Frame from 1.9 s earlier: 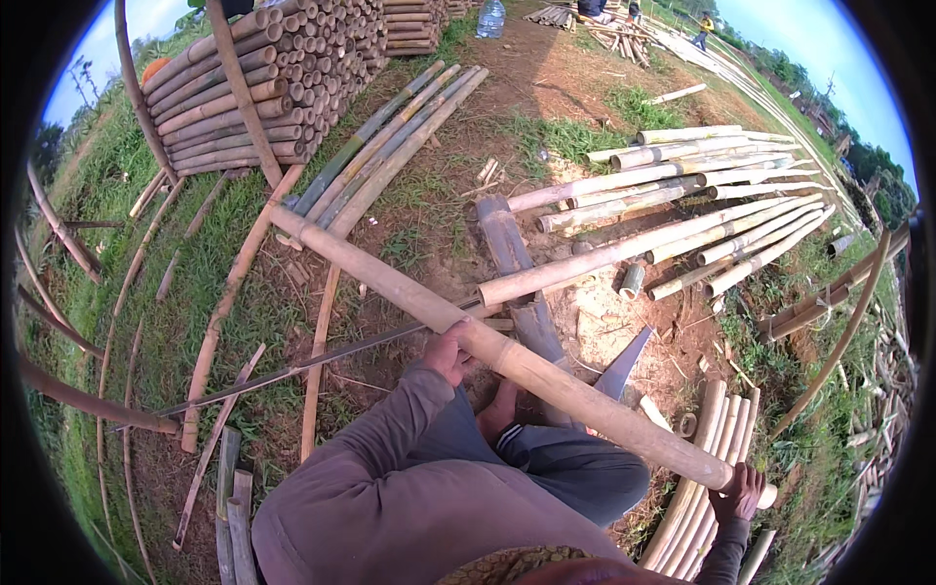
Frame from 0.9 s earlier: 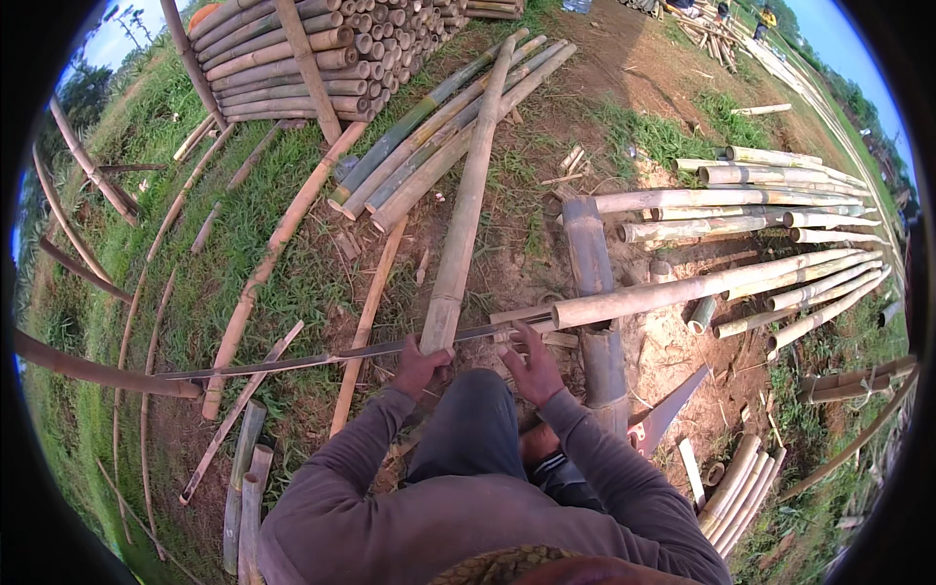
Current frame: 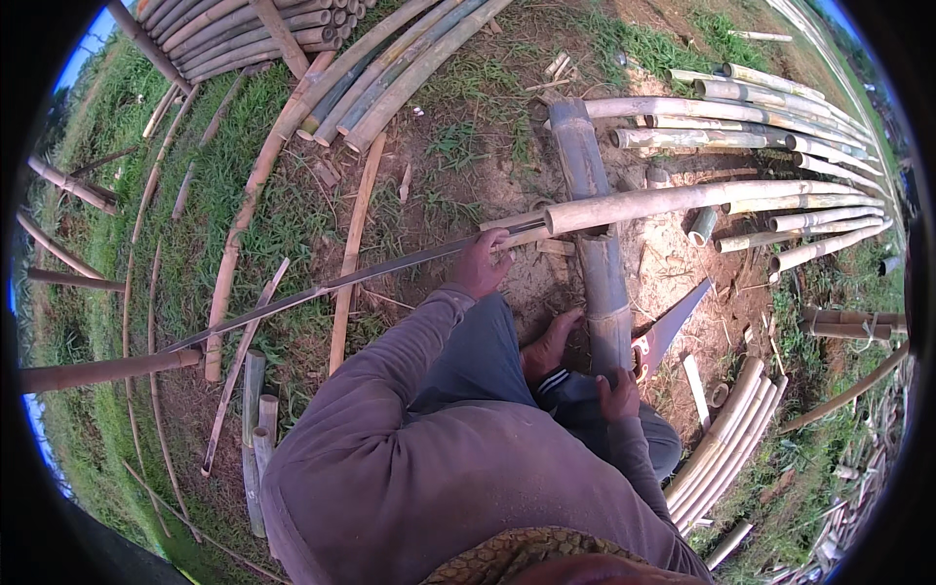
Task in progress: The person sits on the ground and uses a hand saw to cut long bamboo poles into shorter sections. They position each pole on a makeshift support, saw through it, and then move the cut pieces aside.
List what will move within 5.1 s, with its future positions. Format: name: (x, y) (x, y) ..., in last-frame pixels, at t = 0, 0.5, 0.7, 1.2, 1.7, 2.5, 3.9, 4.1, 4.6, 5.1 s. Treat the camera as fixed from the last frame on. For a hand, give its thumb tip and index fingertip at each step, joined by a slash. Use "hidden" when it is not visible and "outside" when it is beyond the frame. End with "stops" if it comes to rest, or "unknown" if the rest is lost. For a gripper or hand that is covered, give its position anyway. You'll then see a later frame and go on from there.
long pale bamboo pole: (717, 195) (736, 199) (721, 216) (541, 187) (527, 197) (561, 210) (492, 234) (492, 234) (492, 234) (559, 224)
thin bamboo measuring strip: (344, 281) (344, 281) (344, 281) (344, 281) (344, 281) (372, 268) (321, 307) (321, 306) (320, 291) (411, 242)
left hand: (511, 257)/(503, 230) (553, 237)/(555, 204) (454, 273)/(464, 222) (219, 284)/(203, 298) (192, 252)/(204, 257) (416, 278)/(409, 250) (433, 300)/(417, 285) (432, 301)/(415, 286) (425, 292)/(413, 274) (467, 257)/(470, 215)
right hand: (600, 378)/(612, 369) (591, 376)/(605, 366) (603, 348)/(613, 343) (566, 176)/(552, 182) (623, 255)/(640, 229) (572, 227)/(572, 189) (509, 287)/(503, 259) (508, 287)/(503, 261) (498, 281)/(498, 255) (485, 246)/(493, 222)

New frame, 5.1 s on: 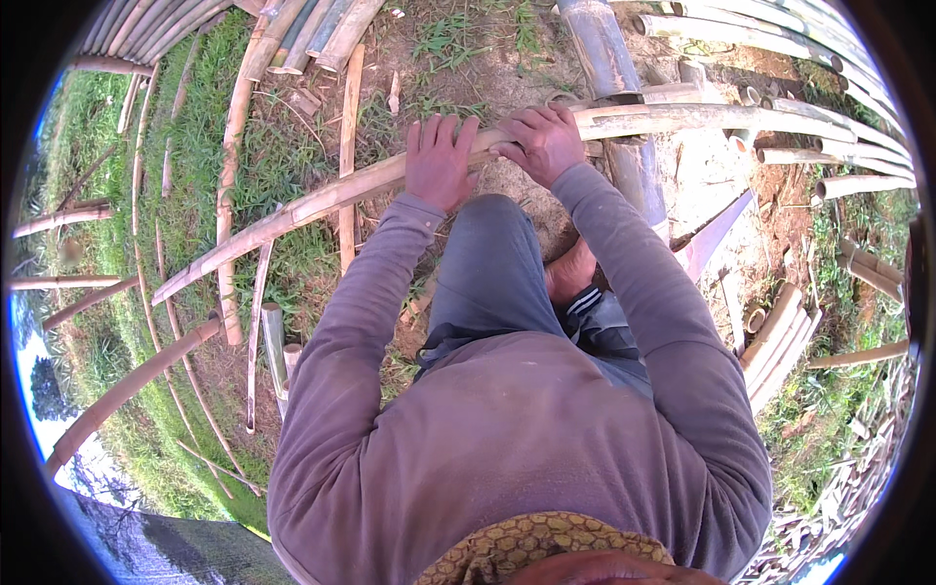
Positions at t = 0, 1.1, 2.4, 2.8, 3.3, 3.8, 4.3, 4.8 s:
long pale bamboo pole: (585, 124) (623, 111) (623, 115) (621, 105) (615, 107) (612, 104) stops
thin bamboo measuring strip: (395, 173) (398, 159) (395, 161) (399, 150) (411, 240) (380, 235) stops
hand saw with orange handle: (702, 246) (740, 269) (641, 293) (648, 279) (699, 293) (640, 213) (629, 205) (619, 152)
left hand: (476, 167)/(473, 119) (459, 154)/(454, 124) (460, 155)/(459, 123) (464, 149)/(459, 115) (480, 212)/(473, 190) (573, 107)/(544, 95) (578, 106)/(545, 94) (580, 110)/(549, 98)
right hand: (496, 152)/(503, 124) (716, 272)/(718, 272) (642, 364)/(658, 351) (649, 354)/(663, 341) (696, 371)/(698, 354) (637, 288)/(662, 266) (630, 282)/(654, 255) (618, 212)/(638, 187)

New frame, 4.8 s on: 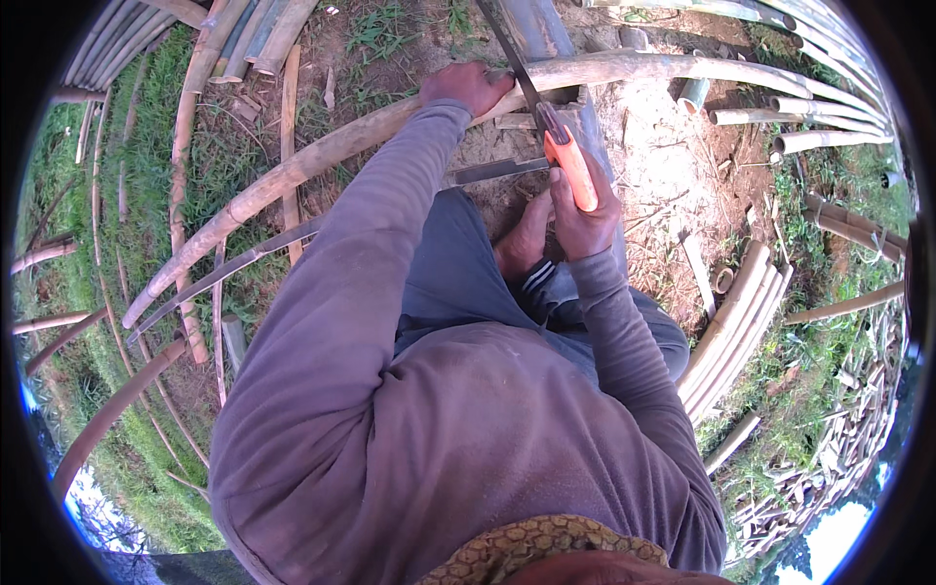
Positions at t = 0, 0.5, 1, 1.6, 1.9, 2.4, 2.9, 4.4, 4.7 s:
hand saw with orange handle: (538, 107) (535, 89) (553, 140) (562, 184) (546, 125) (539, 98) (537, 89) (571, 213) (536, 99)
left hand: (511, 81)/(480, 74) (498, 102)/(486, 70) (513, 81)/(487, 70) (512, 82)/(483, 69) (499, 102)/(482, 73) stops
right hand: (555, 176)/(574, 148) (552, 147)/(565, 122) (571, 209)/(593, 181) (576, 253)/(595, 224) (563, 187)/(583, 160) (555, 156)/(570, 131) (553, 145)/(567, 122) (591, 300)/(608, 269) (554, 155)/(565, 135)

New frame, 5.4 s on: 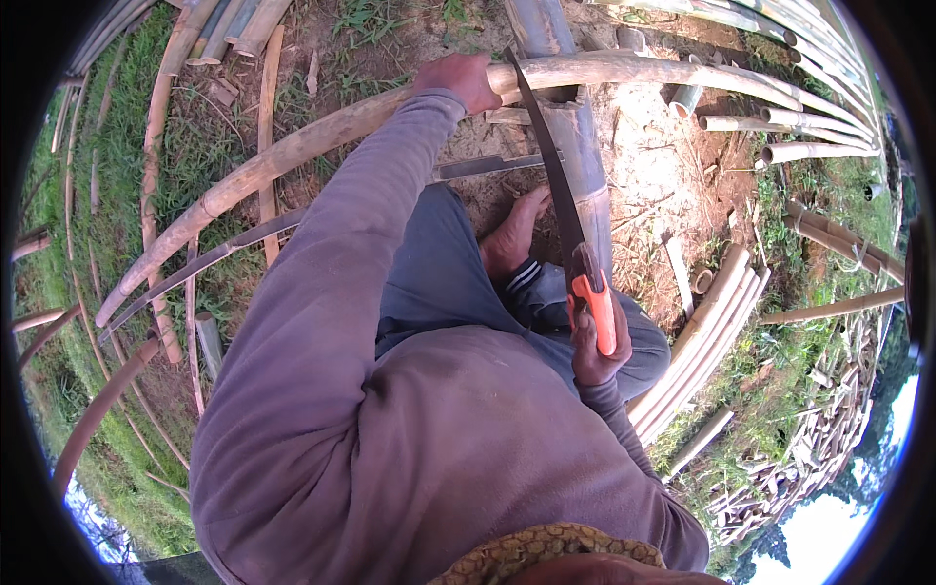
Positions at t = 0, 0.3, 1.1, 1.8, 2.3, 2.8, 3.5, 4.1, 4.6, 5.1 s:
thin bamboo measuring strip: (295, 218) (295, 218) (295, 218) (295, 218) (271, 231) (280, 211) stops
hand saw with orange handle: (567, 222) (540, 82) (564, 190) (547, 124) (539, 114) (545, 122) (563, 134) (548, 113) (539, 83) (536, 73)
left hand: (494, 101)/(480, 70) (500, 100)/(488, 70) (492, 101)/(477, 68) (455, 176)/(457, 134) (354, 190)/(347, 164) (380, 146)/(370, 108) (491, 94)/(481, 61) (485, 90)/(480, 57) (487, 93)/(485, 59) (490, 90)/(488, 58)
right hand: (583, 300)/(601, 271) (555, 125)/(567, 108) (578, 275)/(596, 246) (565, 180)/(582, 156) (564, 146)/(586, 131) (570, 153)/(586, 137) (593, 181)/(604, 175) (569, 160)/(583, 153) (560, 101)/(578, 104) (551, 100)/(568, 101)

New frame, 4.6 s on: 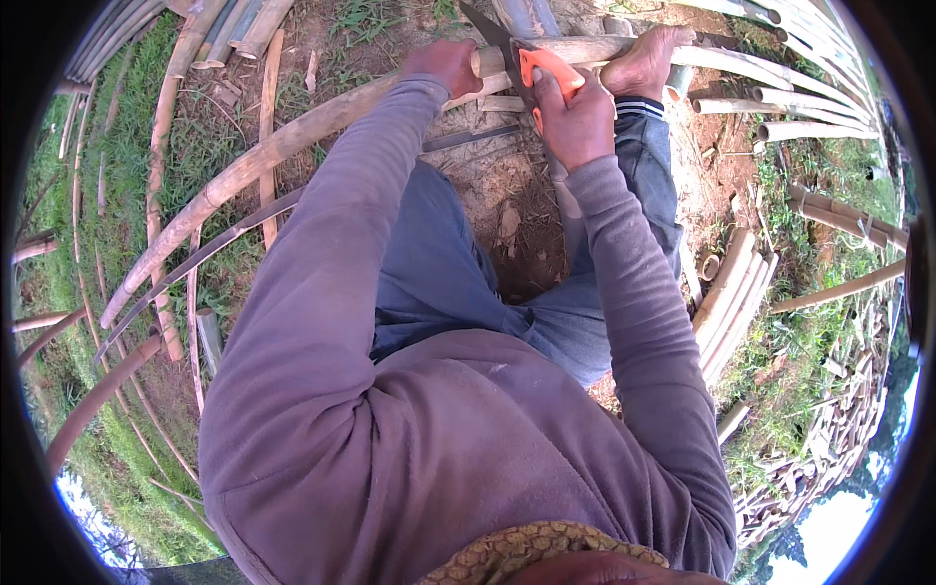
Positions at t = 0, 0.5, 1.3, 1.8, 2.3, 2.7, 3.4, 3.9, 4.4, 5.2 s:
long pale bamboo pole: (526, 51) (528, 55) (518, 58) (517, 56) (520, 55) (521, 54) (510, 54) (512, 50) (528, 49) (656, 55)
hand saw with orange handle: (518, 61) (516, 54) (575, 207) (561, 161) (547, 128) (518, 62) (541, 125) (527, 98) (506, 106) (491, 161)
left hand: (474, 82)/(471, 51) (477, 79)/(473, 50) (474, 85)/(467, 53) (473, 83)/(463, 55) (473, 79)/(465, 49) (480, 82)/(471, 51) (473, 81)/(461, 49) (466, 80)/(457, 46) (469, 90)/(456, 57) (236, 253)/(184, 252)
right hand: (539, 75)/(559, 79) (531, 77)/(550, 79) (606, 275)/(614, 261) (588, 236)/(596, 225) (576, 190)/(584, 182) (539, 96)/(551, 96) (563, 196)/(577, 180) (542, 152)/(561, 140) (513, 156)/(533, 140) (778, 172)/(761, 162)

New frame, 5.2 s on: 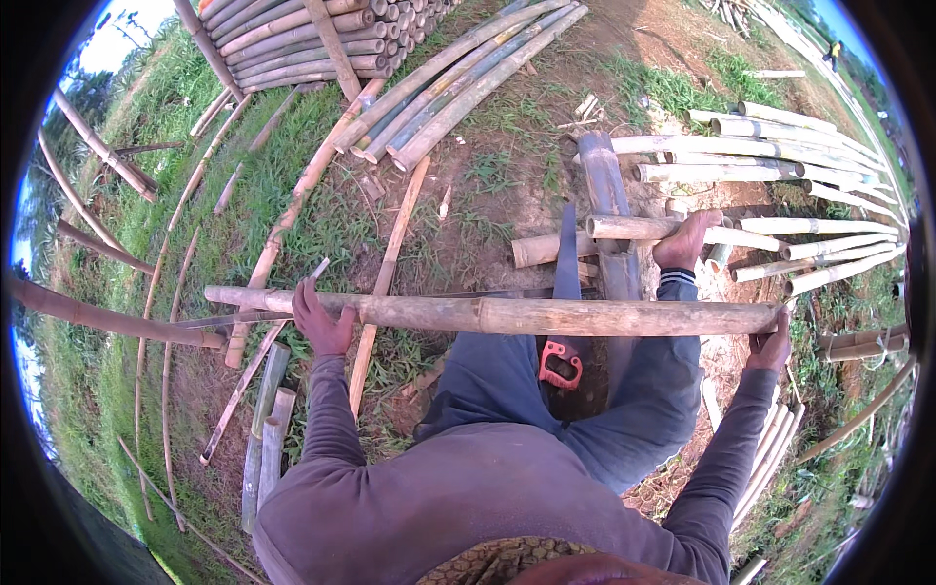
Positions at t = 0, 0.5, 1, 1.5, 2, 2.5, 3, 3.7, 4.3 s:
long pale bamboo pole: (699, 233) (699, 233) (699, 233) (699, 233) (699, 233) (699, 233) (670, 224) (503, 236) (503, 236)
mottled tan bamboo section: (497, 316) (558, 265) (495, 350) (514, 269) (488, 131) (478, 126) (410, 184) stops
left hand: (352, 304)/(314, 277) (529, 284)/(521, 230) (300, 369)/(303, 366) (321, 459)/(337, 463) (384, 218)/(392, 235) (465, 170)/(437, 163) (569, 227)/(552, 213) (428, 283)/(412, 288) (370, 355)/(350, 349)
right hand: (787, 308)/(775, 305) (652, 302)/(624, 268) (738, 270)/(715, 261) (564, 190)/(558, 193) (584, 309)/(593, 286) (616, 413)/(632, 393) (602, 425)/(617, 408) (602, 364)/(610, 347) (609, 387)/(614, 376)

